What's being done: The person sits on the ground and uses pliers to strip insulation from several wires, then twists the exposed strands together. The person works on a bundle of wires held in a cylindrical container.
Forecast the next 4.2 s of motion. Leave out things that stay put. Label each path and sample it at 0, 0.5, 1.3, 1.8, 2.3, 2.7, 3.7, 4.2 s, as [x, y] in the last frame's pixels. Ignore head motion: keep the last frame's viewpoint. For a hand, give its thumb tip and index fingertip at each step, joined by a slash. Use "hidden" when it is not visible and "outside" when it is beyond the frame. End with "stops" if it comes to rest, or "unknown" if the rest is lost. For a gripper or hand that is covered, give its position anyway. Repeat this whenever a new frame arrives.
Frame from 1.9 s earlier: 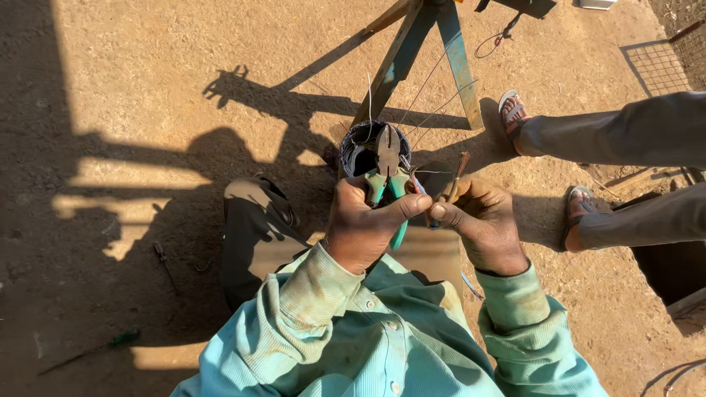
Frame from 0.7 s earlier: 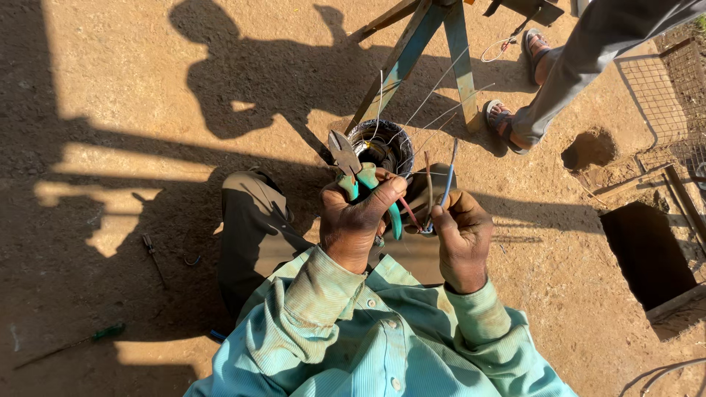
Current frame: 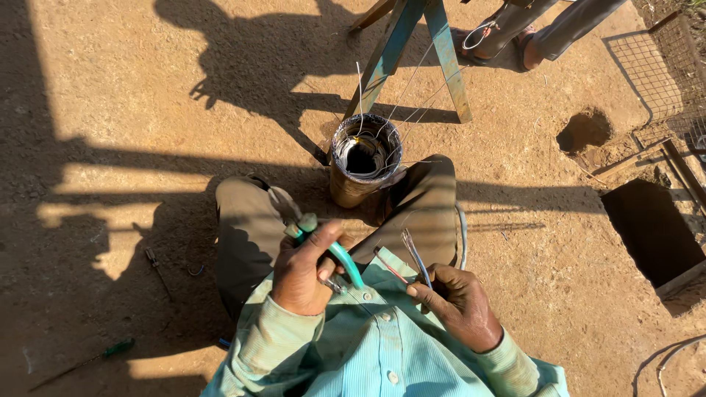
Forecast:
green-handled pliers: [300, 225] [285, 254] [312, 235] [298, 217] [278, 217] [275, 181] [271, 212] [300, 169]
blue-gray three-core cable: [429, 292] [360, 295] [354, 257] [348, 205] [356, 247] [343, 239] [366, 230] [351, 201]
bunch of thin white lead wires: [403, 114] [403, 114] [403, 114] [403, 114] [403, 114] [403, 114] [403, 114] [349, 114]
left hand: [331, 224]/[328, 225] [312, 270]/[310, 263] [333, 245]/[341, 253] [301, 179]/[310, 212] [291, 214]/[297, 227] [291, 181]/[291, 195] [294, 211]/[292, 213] [306, 178]/[301, 163]
right hand: [408, 289]/[413, 295] [339, 301]/[332, 312] [429, 279]/[441, 259] [397, 250]/[397, 236] [368, 265]/[364, 261] [340, 244]/[344, 236] [368, 215]/[368, 204] [345, 123]/[335, 116]

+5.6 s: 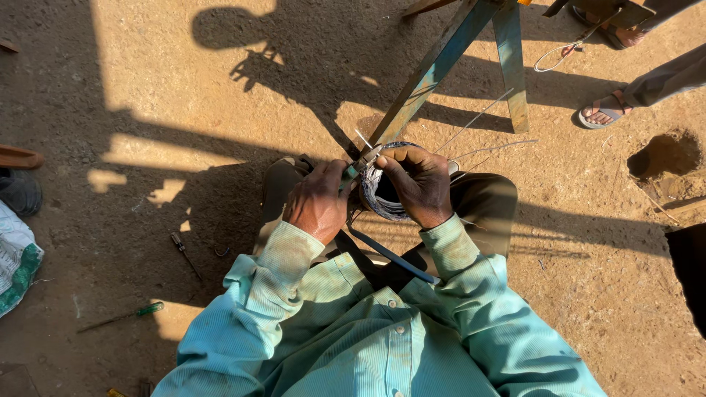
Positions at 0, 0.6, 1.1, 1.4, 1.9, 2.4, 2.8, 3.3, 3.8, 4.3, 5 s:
green-handled pliers: [352, 171] [350, 170] [352, 168] [352, 167] [350, 167] [352, 153] [363, 178] [344, 166] [350, 164] [351, 162] [351, 149]
bunch of thin white lead wires: [375, 153] [373, 152] [373, 150] [370, 149] [368, 147] [372, 136] [368, 154] [368, 168] [375, 158] [376, 142] [384, 149]
left hand: [351, 184]/[343, 169] [350, 182]/[337, 171] [352, 183]/[340, 163] [348, 181]/[337, 162] [347, 180]/[337, 169] [354, 166]/[340, 151] [375, 200]/[368, 193] [372, 167]/[349, 129] [381, 176]/[345, 155] [368, 163]/[346, 146] [358, 152]/[337, 155]
right hand: [381, 160]/[378, 157] [376, 157]/[378, 154] [374, 153]/[375, 150] [374, 155]/[374, 151] [374, 157]/[373, 153] [379, 140]/[377, 139] [374, 151]/[372, 156] [370, 159]/[367, 163] [378, 157]/[371, 163] [384, 144]/[372, 143] [349, 154]/[375, 160]

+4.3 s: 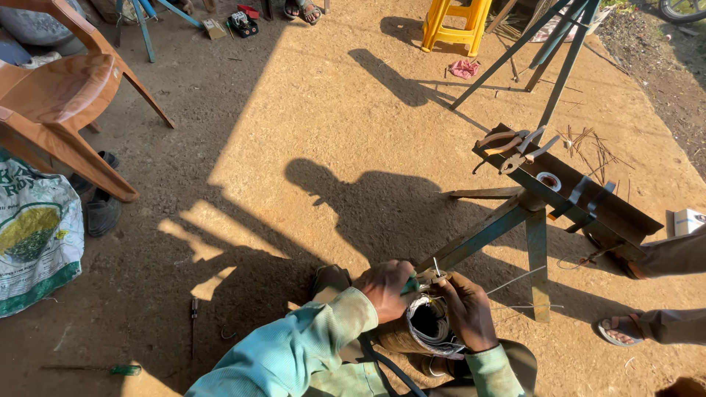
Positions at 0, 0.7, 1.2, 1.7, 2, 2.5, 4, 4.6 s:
green-handled pliers: [411, 285] [414, 275] [411, 289] [418, 290] [413, 280] [415, 291] [403, 302] [374, 324]
bunch of thin white lead wires: [439, 276] [441, 281] [442, 284] [440, 283] [438, 285] [440, 285] [426, 287] [450, 295]
left hand: [425, 291]/[411, 271] [419, 279]/[401, 276] [419, 298]/[408, 289] [416, 294]/[407, 288] [405, 288]/[399, 282] [418, 296]/[421, 282] [418, 314]/[415, 306] [384, 345]/[389, 347]
right hand: [441, 280]/[430, 277] [414, 278]/[431, 290] [412, 292]/[434, 298] [412, 298]/[434, 301] [415, 286]/[427, 291] [410, 296]/[425, 288] [442, 292]/[441, 284] [438, 318]/[442, 300]

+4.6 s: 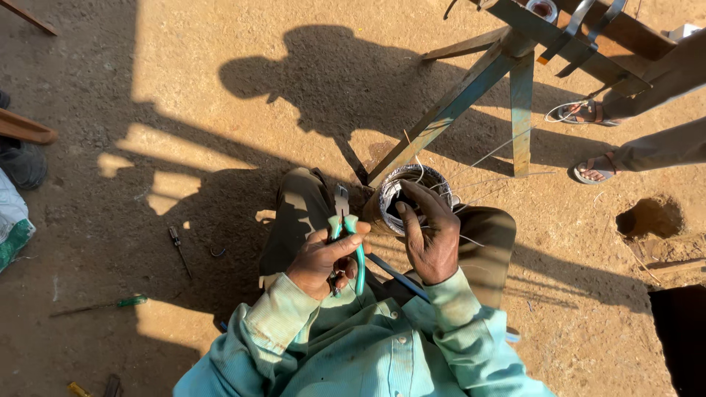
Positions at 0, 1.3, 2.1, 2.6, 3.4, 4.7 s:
green-handled pliers: [343, 221] [323, 239] [370, 263] [320, 225] [328, 212] [347, 174]
bunch of thin white lead wires: [421, 173] [461, 185] [467, 243] [386, 228] [409, 179] [383, 204]
left hand: [356, 239]/[363, 239] [331, 254]/[341, 255] [381, 284]/[379, 280] [336, 240]/[341, 239] [329, 229]/[322, 206] [377, 196]/[370, 193]
right hand: [408, 203]/[411, 182] [410, 309]/[410, 305] [483, 222]/[482, 210] [390, 238]/[381, 225] [397, 194]/[389, 178] [386, 204]/[391, 197]

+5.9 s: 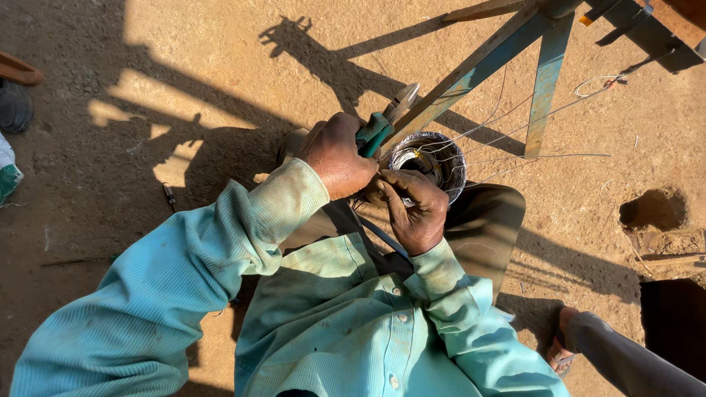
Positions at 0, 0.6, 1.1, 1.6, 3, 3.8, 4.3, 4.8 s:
green-handled pliers: [381, 124] [395, 114] [372, 96] [362, 178] [367, 172] [382, 186] [390, 182] [381, 176]
bunch of thin white lead wires: [381, 172] [394, 160] [398, 162] [397, 166] [408, 164] [422, 171] [425, 173] [418, 177]
left hand: [370, 160]/[358, 151] [392, 147]/[379, 124] [379, 128]/[367, 117] [357, 192]/[350, 173] [357, 182]/[354, 172] [378, 195]/[381, 173] [379, 194]/[385, 172] [378, 185]/[376, 167]
right hand: [384, 182]/[386, 171] [394, 166]/[398, 164] [398, 168]/[394, 163] [402, 174]/[398, 168] [373, 183]/[398, 180] [386, 196]/[415, 193] [389, 196]/[416, 196] [386, 183]/[419, 203]

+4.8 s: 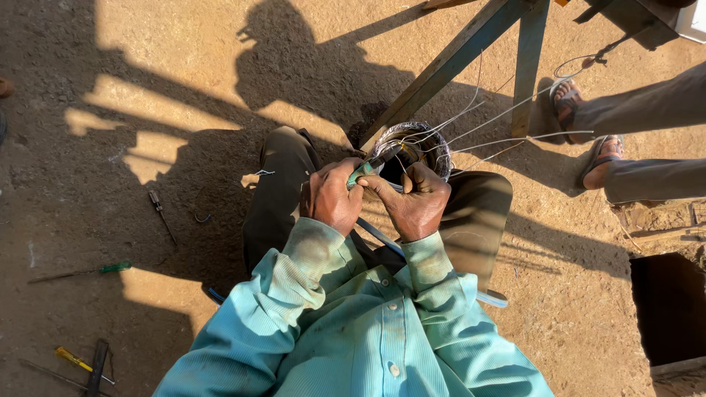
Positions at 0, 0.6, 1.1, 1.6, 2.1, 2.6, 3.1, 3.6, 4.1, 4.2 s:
green-handled pliers: [365, 170] [335, 171] [306, 167] [328, 175] [327, 175] [328, 178] [331, 176] [338, 157] [356, 169] [354, 168]
bunch of thin white lead wires: [403, 168] [416, 172] [496, 144] [501, 145] [491, 120] [511, 120] [490, 118] [379, 130] [382, 144] [381, 142]
left hand: [362, 179]/[359, 160] [345, 183]/[349, 174] [324, 188]/[328, 184] [339, 193]/[342, 186] [341, 192]/[340, 184] [342, 194]/[340, 186] [340, 188]/[334, 188] [338, 177]/[324, 138] [361, 184]/[354, 181] [359, 179]/[346, 176]
right hand: [370, 176]/[404, 195] [412, 192]/[413, 184] [532, 173]/[522, 164] [524, 144]/[527, 130] [519, 105]/[513, 96] [550, 102]/[540, 99] [500, 114]/[503, 105] [380, 140]/[378, 134] [388, 152]/[387, 147] [389, 153]/[388, 148]

